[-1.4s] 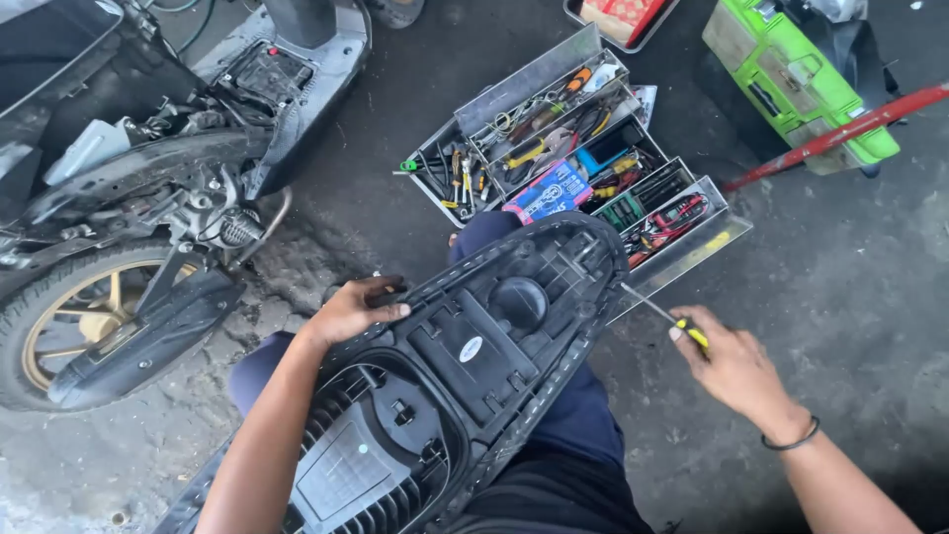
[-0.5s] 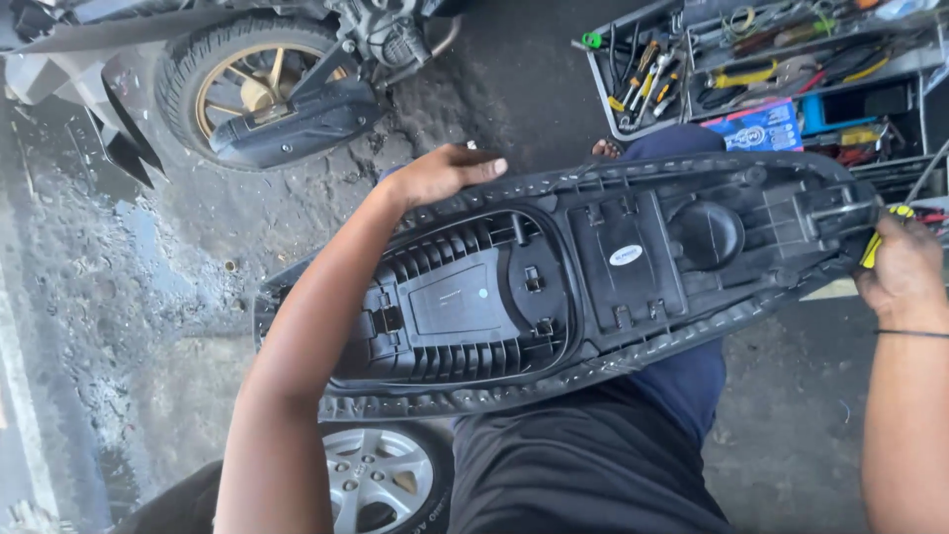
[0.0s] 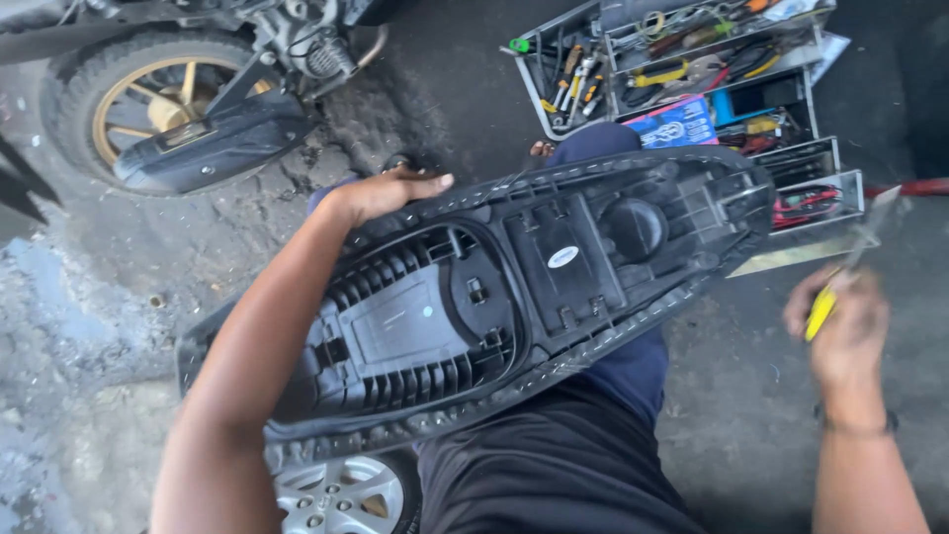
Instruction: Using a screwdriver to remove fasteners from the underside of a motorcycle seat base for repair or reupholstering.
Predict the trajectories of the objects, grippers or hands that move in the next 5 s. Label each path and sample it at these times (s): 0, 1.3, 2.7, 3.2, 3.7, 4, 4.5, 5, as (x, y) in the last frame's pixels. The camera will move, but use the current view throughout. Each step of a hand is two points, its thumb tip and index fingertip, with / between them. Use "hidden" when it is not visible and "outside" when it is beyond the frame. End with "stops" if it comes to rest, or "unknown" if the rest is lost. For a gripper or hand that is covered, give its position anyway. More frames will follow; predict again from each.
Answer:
black motorcycle seat: (497, 289) (482, 296) (498, 279) (504, 283) (504, 270) (512, 271) (496, 285) (492, 279)
yellow and black screwdriver: (836, 282) (640, 349) (667, 361) (653, 328) (635, 316) (664, 335) (658, 330) (641, 313)
cigarette: hidden (455, 152) (431, 155) (440, 155) (438, 146) (446, 147) (431, 156) (425, 150)
left hand: (451, 177)/(438, 175) (469, 193)/(483, 149) (456, 194)/(453, 147) (473, 197)/(468, 149) (463, 190)/(463, 144) (471, 192)/(472, 148) (459, 195)/(458, 149) (453, 191)/(452, 142)
right hand: (836, 274)/(801, 304) (643, 357)/(662, 374) (657, 375)/(651, 338) (666, 332)/(649, 337) (645, 330)/(634, 333) (667, 344)/(658, 340) (666, 334)/(659, 346) (652, 317)/(633, 320)

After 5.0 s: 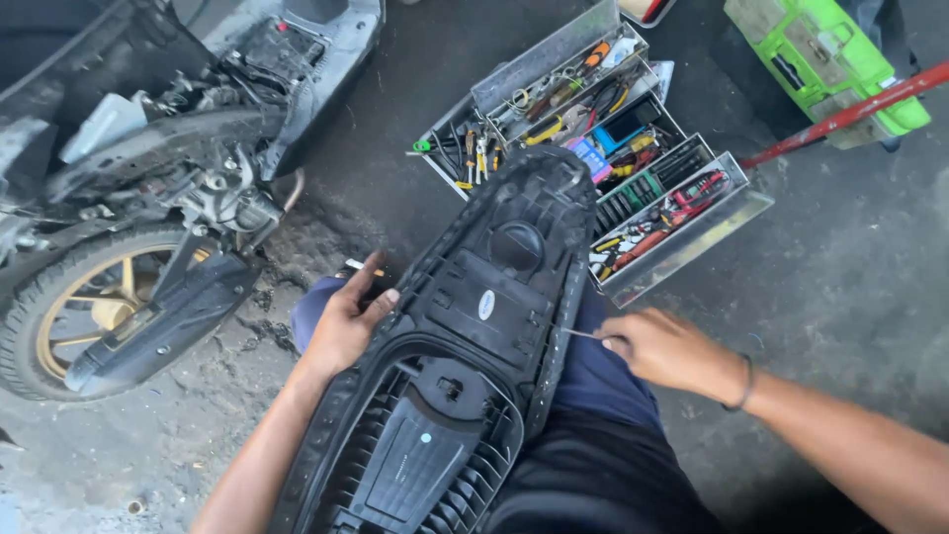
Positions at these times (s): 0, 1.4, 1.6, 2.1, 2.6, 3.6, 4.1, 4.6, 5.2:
yellow and black screwdriver: (599, 337) (620, 322) (604, 316) (620, 326) (595, 305) (594, 293) (621, 306) (618, 292) (637, 286)
right hand: (609, 337)/(596, 345) (630, 328)/(623, 328) (618, 315)/(612, 323) (631, 335)/(624, 338) (605, 305)/(600, 307) (605, 293)/(601, 295) (629, 313)/(624, 311) (630, 293)/(629, 294) (646, 297)/(634, 291)

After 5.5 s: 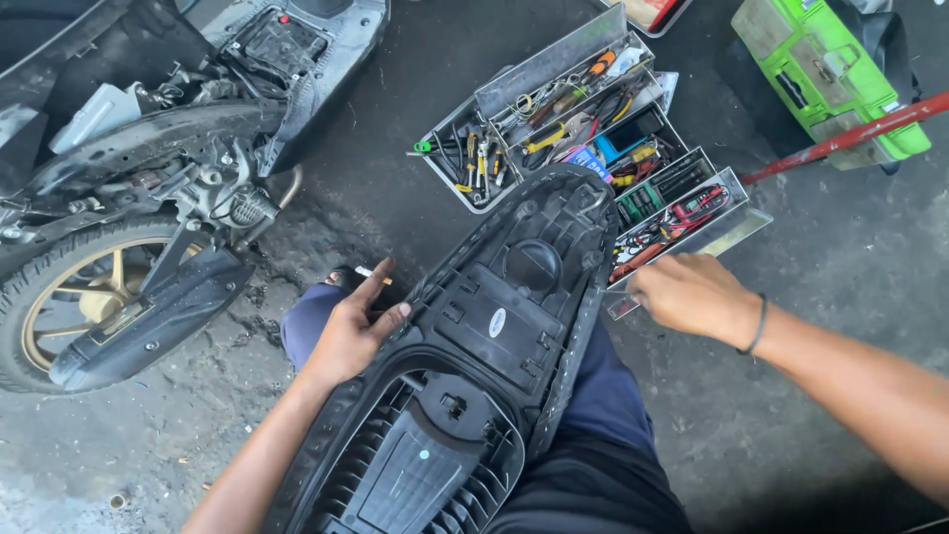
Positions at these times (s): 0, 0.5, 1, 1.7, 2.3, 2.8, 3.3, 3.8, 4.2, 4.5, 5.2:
yellow and black screwdriver: (629, 292) (637, 295) (624, 283) (611, 273) (650, 292) (611, 275) (639, 294) (619, 259) (635, 247) (639, 259) (645, 262)
right hand: (642, 302)/(644, 302) (639, 305)/(630, 301) (631, 288)/(628, 291) (624, 283)/(628, 285) (650, 301)/(644, 293) (619, 282)/(618, 294) (643, 303)/(637, 299) (628, 267)/(631, 274) (633, 258)/(624, 257) (651, 273)/(640, 273) (639, 268)/(626, 261)

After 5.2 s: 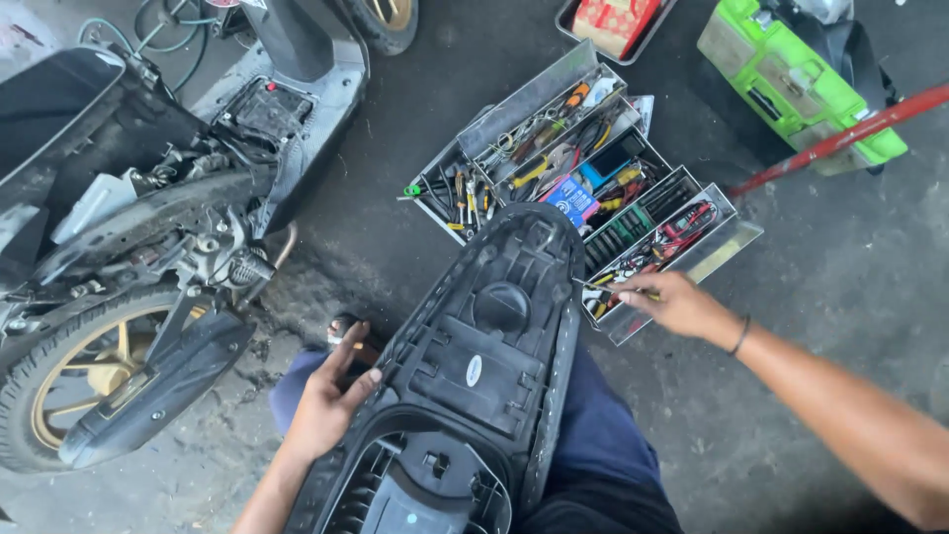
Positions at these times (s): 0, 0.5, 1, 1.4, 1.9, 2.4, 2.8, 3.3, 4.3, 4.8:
black motorcycle seat: (449, 415) (452, 416) (450, 411) (452, 413) (446, 410) (451, 414) (450, 418) (449, 410) (455, 397) (459, 397)
yellow and black screwdriver: (626, 289) (605, 275) (613, 271) (618, 263) (601, 254) (623, 260) (594, 233) (634, 262) (626, 239) (613, 243)
right hand: (620, 296)/(608, 290) (643, 281)/(640, 292) (611, 279)/(599, 274) (627, 264)/(613, 260) (603, 255)/(599, 256) (632, 264)/(617, 257) (628, 231)/(615, 243) (630, 267)/(622, 263) (627, 243)/(613, 235) (643, 243)/(610, 237)

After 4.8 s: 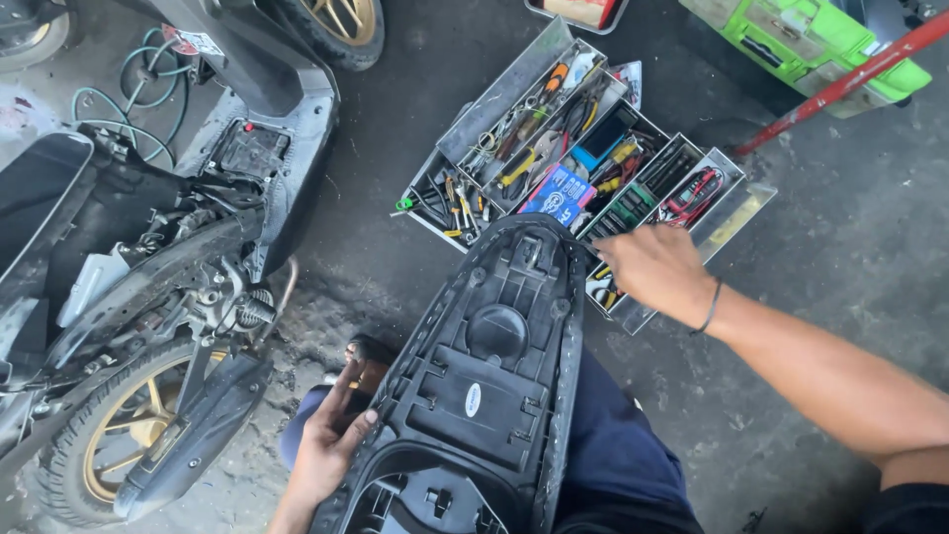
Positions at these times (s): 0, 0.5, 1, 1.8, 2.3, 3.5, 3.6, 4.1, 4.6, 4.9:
black motorcycle seat: (460, 430) (457, 430) (453, 417) (416, 531) (424, 533) outside (422, 533) outside stops
yellow and black screwdriver: (601, 249) (590, 228) (624, 213) (674, 405) (688, 436) (704, 409) (691, 407) (652, 387) (683, 396) (667, 396)
cigarette: (338, 380) (339, 380) (365, 362) (407, 333) (424, 344) (410, 349) stops
left hand: (372, 415)/(354, 362) (371, 412)/(356, 365) (352, 420)/(316, 394) (459, 350)/(423, 322) (467, 342)/(437, 334) (456, 352)/(421, 339) stops
right hand: (630, 246)/(597, 243) (596, 226)/(592, 233) (612, 217)/(611, 218) (641, 419)/(658, 423) (707, 445)/(685, 428) (701, 421)/(681, 410) (690, 419)/(676, 422) (653, 394)/(644, 382) (685, 406)/(675, 404) (675, 402)/(667, 398)

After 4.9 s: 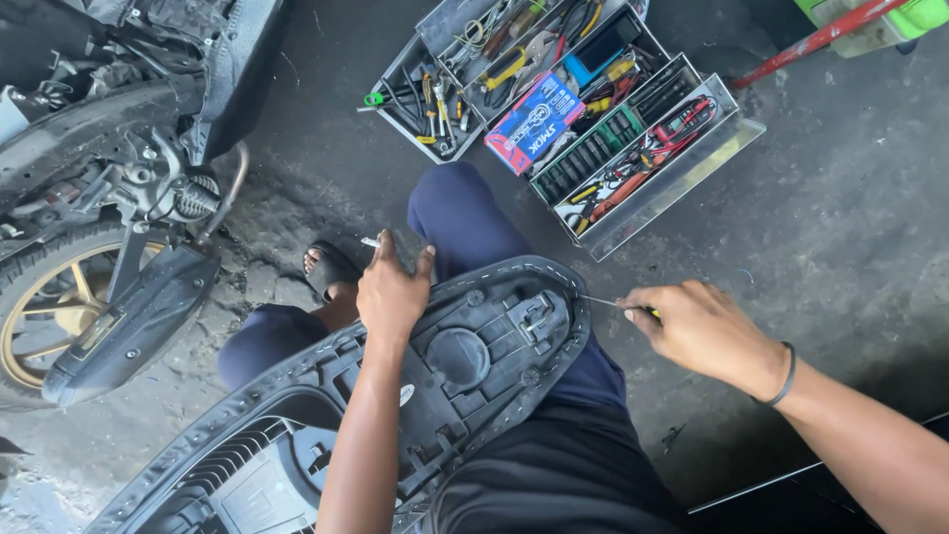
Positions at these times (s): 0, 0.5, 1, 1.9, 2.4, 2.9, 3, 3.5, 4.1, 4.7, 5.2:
yellow and black screwdriver: (630, 307) (627, 295) (631, 314) (628, 296) (611, 274) (640, 302) (630, 301) (643, 290) (604, 282) (623, 275) (608, 284)
right hand: (638, 313)/(629, 310) (627, 289)/(615, 293) (632, 324)/(626, 312) (627, 306)/(621, 299) (613, 273)/(608, 273) (635, 310)/(625, 307) (627, 316)/(620, 304) (638, 287)/(636, 295) (612, 294)/(609, 290) (626, 279)/(621, 280) (633, 292)/(615, 292)

